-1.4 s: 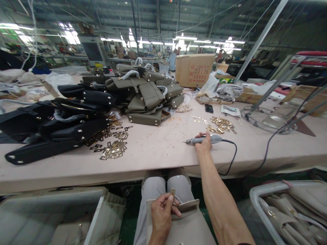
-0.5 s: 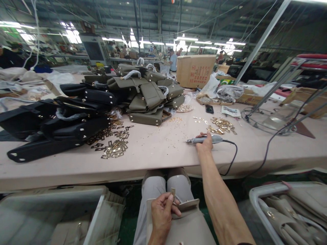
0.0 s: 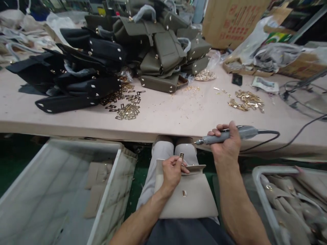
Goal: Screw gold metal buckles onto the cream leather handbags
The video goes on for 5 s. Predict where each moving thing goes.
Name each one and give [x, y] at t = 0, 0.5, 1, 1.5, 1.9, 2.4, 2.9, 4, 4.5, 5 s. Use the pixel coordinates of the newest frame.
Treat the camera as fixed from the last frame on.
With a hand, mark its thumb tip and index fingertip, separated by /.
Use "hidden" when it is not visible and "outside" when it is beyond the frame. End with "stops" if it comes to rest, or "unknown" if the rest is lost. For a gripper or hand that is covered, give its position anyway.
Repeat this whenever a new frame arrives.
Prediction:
grey electric screwdriver: [227, 135] [219, 147] [214, 148] [216, 150] [216, 151] [216, 152] [216, 152] [216, 153] [215, 154] [211, 154]
right hand: [233, 121]/[226, 127] [216, 136]/[212, 140] [206, 139]/[205, 143] [208, 140]/[206, 144] [209, 140]/[208, 144] [209, 141]/[208, 145] [210, 142]/[208, 146] [207, 143]/[206, 147] [202, 144]/[201, 149] [197, 144]/[198, 149]

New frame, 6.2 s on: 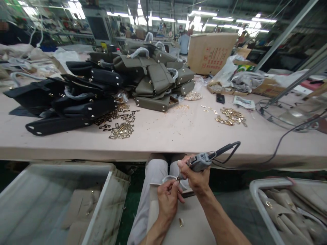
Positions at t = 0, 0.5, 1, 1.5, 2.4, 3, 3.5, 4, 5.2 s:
grey electric screwdriver: [197, 164] [216, 164] [216, 130] [209, 135] [209, 134] [208, 134] [208, 133] [210, 134] [204, 168]
cream leather handbag: [180, 219] [183, 216] [184, 213] [183, 211] [182, 212] [182, 212] [182, 213] [181, 213] [181, 219]
gold metal buckle: [177, 180] [178, 179] [177, 178] [176, 174] stops
left hand: [179, 181]/[181, 187] [179, 179]/[181, 187] [181, 182]/[180, 178] [180, 177]/[179, 176] stops
right hand: [179, 164]/[184, 166] [205, 157]/[204, 162] [218, 120]/[218, 124] [212, 124]/[211, 128] [213, 123]/[210, 129] [212, 123]/[210, 128] [211, 123]/[209, 128] [211, 123]/[210, 128] [197, 158]/[199, 161]

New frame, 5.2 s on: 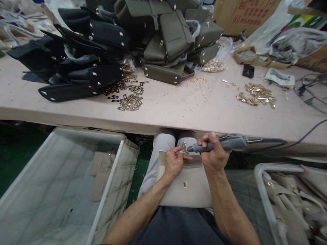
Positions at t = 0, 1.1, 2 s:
grey electric screwdriver: [219, 144] [219, 147] [211, 148]
right hand: [211, 134]/[213, 138] [207, 138]/[208, 142] [191, 143]/[194, 145]

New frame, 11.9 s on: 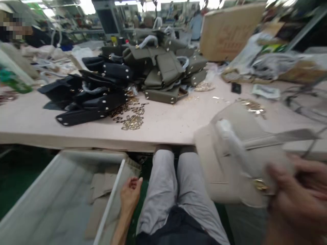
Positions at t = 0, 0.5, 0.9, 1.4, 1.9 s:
cream leather handbag: hidden [192, 166] [187, 191] stops

